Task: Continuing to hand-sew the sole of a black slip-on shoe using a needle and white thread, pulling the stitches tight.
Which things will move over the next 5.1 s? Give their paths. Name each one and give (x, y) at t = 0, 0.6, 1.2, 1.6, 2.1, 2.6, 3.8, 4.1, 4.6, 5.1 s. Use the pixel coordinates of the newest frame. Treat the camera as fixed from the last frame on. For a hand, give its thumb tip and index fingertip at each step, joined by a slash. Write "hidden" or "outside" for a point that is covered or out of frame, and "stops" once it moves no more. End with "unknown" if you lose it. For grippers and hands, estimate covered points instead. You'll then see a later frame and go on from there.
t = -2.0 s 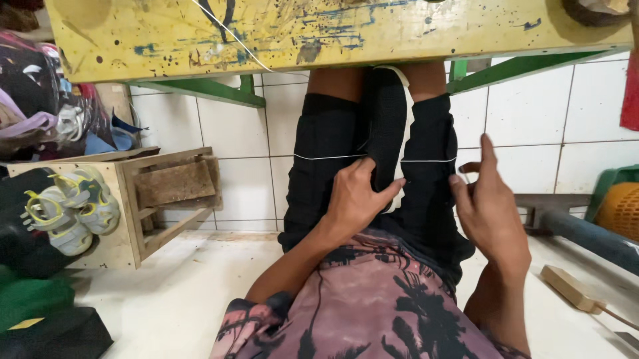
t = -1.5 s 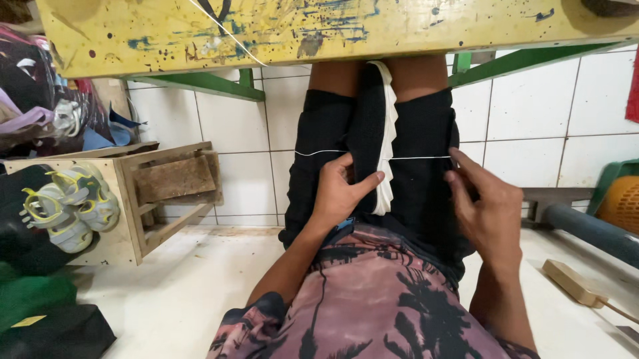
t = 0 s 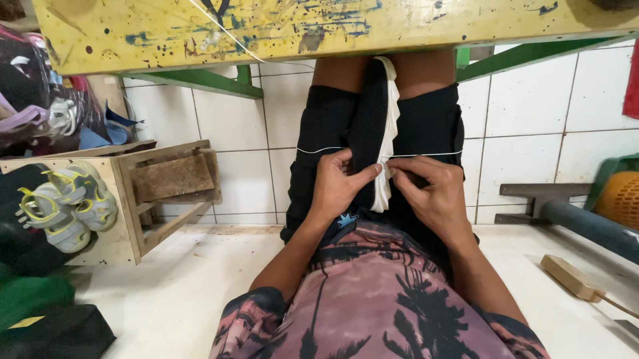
white thread: (399, 156) (399, 156) (399, 156) (332, 149) (352, 165) (324, 155) (409, 159) (412, 169) (408, 163) (401, 156)
sewing needle with dark handle: (411, 176) (407, 172) (397, 167) (406, 166) hidden hidden hidden hidden (425, 178) (424, 167)
left hand: (374, 171)/(369, 166) (379, 170)/(374, 162) (378, 167)/(374, 162) (367, 167)/(368, 162) (339, 163)/(349, 167) (363, 162)/(370, 165) (384, 156)/(372, 166) (362, 160)/(374, 163) (365, 166)/(363, 172) (368, 166)/(363, 173)
right hand: (393, 167)/(385, 164) (390, 168)/(385, 164) (386, 163)/(388, 164) (395, 166)/(392, 164) (401, 166)/(399, 163) (400, 167)/(400, 166) (442, 166)/(436, 163) (436, 177)/(429, 180) (426, 172)/(418, 173) (405, 163)/(412, 137)

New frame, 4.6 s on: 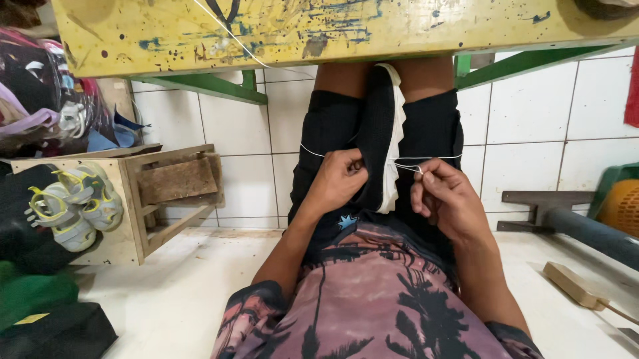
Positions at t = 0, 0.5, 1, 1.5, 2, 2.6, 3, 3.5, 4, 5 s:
white thread: (407, 165) (401, 157) (406, 161) (413, 155) (411, 161) (349, 156) (391, 174) (397, 178) (395, 178) (406, 162)
sewing needle with dark handle: (424, 179) (424, 168) (466, 172) (510, 176) hidden hidden hidden hidden hidden (459, 169)
left hand: (367, 168)/(364, 174) (370, 168)/(365, 175) (368, 166)/(365, 173) (364, 171)/(356, 178) (369, 172)/(364, 179) (294, 154)/(302, 159) (354, 170)/(364, 157) (372, 169)/(377, 162) (369, 167)/(365, 169) (379, 174)/(371, 174)
right hand: (426, 173)/(418, 175) (405, 165)/(412, 139) (402, 197)/(398, 188) (489, 167)/(508, 133) (588, 183)/(596, 175) (381, 189)/(409, 190) (387, 195)/(383, 171) (378, 213)/(396, 182) (375, 212)/(394, 185) (441, 156)/(460, 137)

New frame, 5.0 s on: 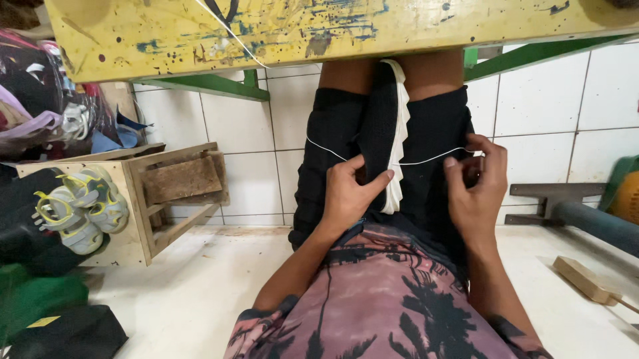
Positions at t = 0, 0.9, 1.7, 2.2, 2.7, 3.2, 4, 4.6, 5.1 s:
white thread: (413, 163) (409, 165) (409, 165) (409, 165) (360, 169) (333, 157) (335, 161) (353, 161) (368, 162)
sewing needle with dark handle: (469, 170) (421, 185) (418, 181) (408, 176) (413, 174) hidden hidden hidden hidden
left hand: (386, 175)/(378, 175) (384, 178)/(380, 169) (384, 178)/(379, 173) (386, 178)/(382, 176) (367, 180)/(370, 177) (377, 168)/(379, 166) (378, 175)/(384, 170) (362, 165)/(367, 164) (376, 173)/(382, 170)
right hand: (450, 157)/(471, 136) (404, 179)/(394, 172) (402, 177)/(394, 174) (394, 175)/(395, 172) (404, 178)/(402, 171) (406, 174)/(406, 172) stops

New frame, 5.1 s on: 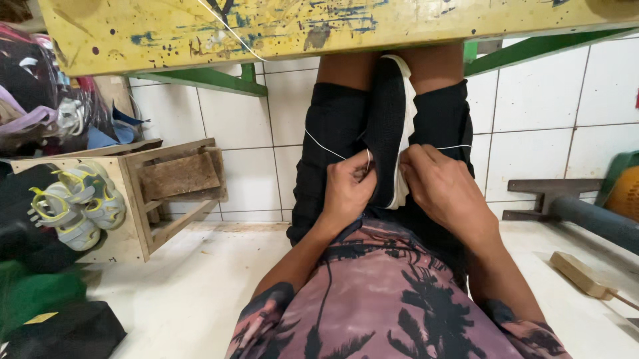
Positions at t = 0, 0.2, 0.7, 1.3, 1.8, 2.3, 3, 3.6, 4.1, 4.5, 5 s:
white thread: (367, 158) (362, 163) (414, 155) (419, 162) (418, 168) (413, 151) (410, 163) (366, 164) (397, 167) stops
left hand: (375, 169)/(382, 166) (373, 173)/(379, 171) (399, 161)/(378, 162) (378, 163)/(371, 176) (372, 172)/(363, 181) (372, 173)/(365, 183) (366, 170)/(365, 179) (338, 168)/(348, 177) (355, 160)/(366, 149) (371, 169)/(379, 169) (375, 168)/(376, 172)
right hand: (406, 170)/(407, 167) (401, 168)/(408, 168) (404, 163)/(419, 172) (441, 169)/(433, 171) (426, 174)/(418, 178) (416, 160)/(410, 153) unknown

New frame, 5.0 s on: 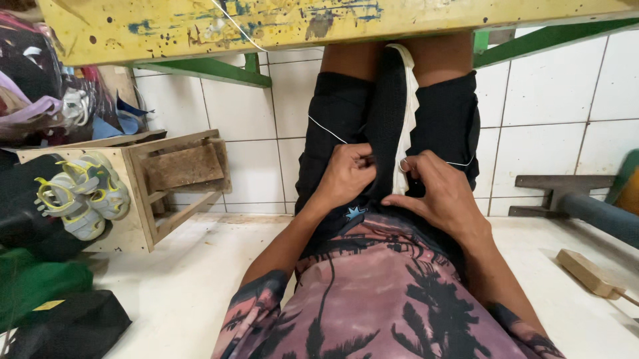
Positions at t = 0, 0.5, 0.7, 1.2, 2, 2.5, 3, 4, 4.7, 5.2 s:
white thread: (403, 166) (400, 164) (412, 158) (406, 164) (332, 139) (329, 137) (330, 137) (334, 146) (406, 157) (419, 166)
sewing needle with dark handle: hidden hidden (457, 163) (423, 186) (422, 182) (419, 173) (412, 172) hidden hidden (447, 175)
left hand: (378, 163)/(378, 166) (377, 163)/(374, 166) (376, 164)/(379, 163) (381, 165)/(382, 159) (380, 165)/(380, 162) (382, 165)/(382, 160) (383, 163)/(385, 156) (379, 163)/(380, 166) (380, 163)/(382, 165) (397, 168)/(387, 165)
right hand: (385, 200)/(406, 170) (383, 203)/(401, 169) (431, 173)/(443, 143) (398, 179)/(393, 170) (403, 175)/(394, 168) (404, 170)/(397, 163) (396, 169)/(398, 164) (411, 171)/(409, 167) (407, 168)/(400, 165) (449, 175)/(442, 172)

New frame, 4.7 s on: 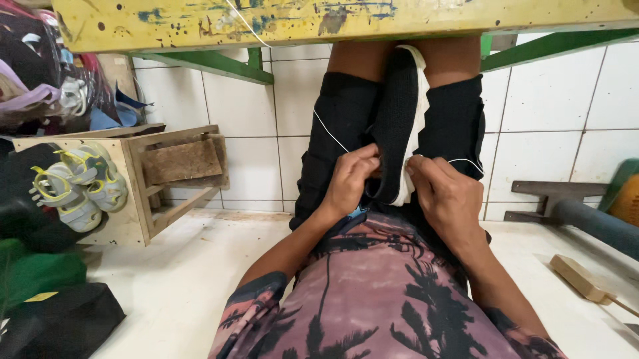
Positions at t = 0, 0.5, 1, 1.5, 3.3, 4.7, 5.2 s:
white thread: (412, 157) (425, 166) (425, 168) (422, 162) (423, 161) (412, 169) (406, 169)
sewing needle with dark handle: hidden (452, 175) (438, 172) (431, 165) hidden hidden hidden
left hand: (386, 162)/(387, 164) (404, 166)/(392, 164) (381, 171)/(371, 178) (381, 168)/(381, 178) (373, 162)/(377, 172) (389, 167)/(391, 164) (382, 167)/(384, 165)
right hand: (413, 167)/(406, 163) (455, 175)/(448, 172) (434, 173)/(430, 174) (424, 175)/(422, 169) unknown

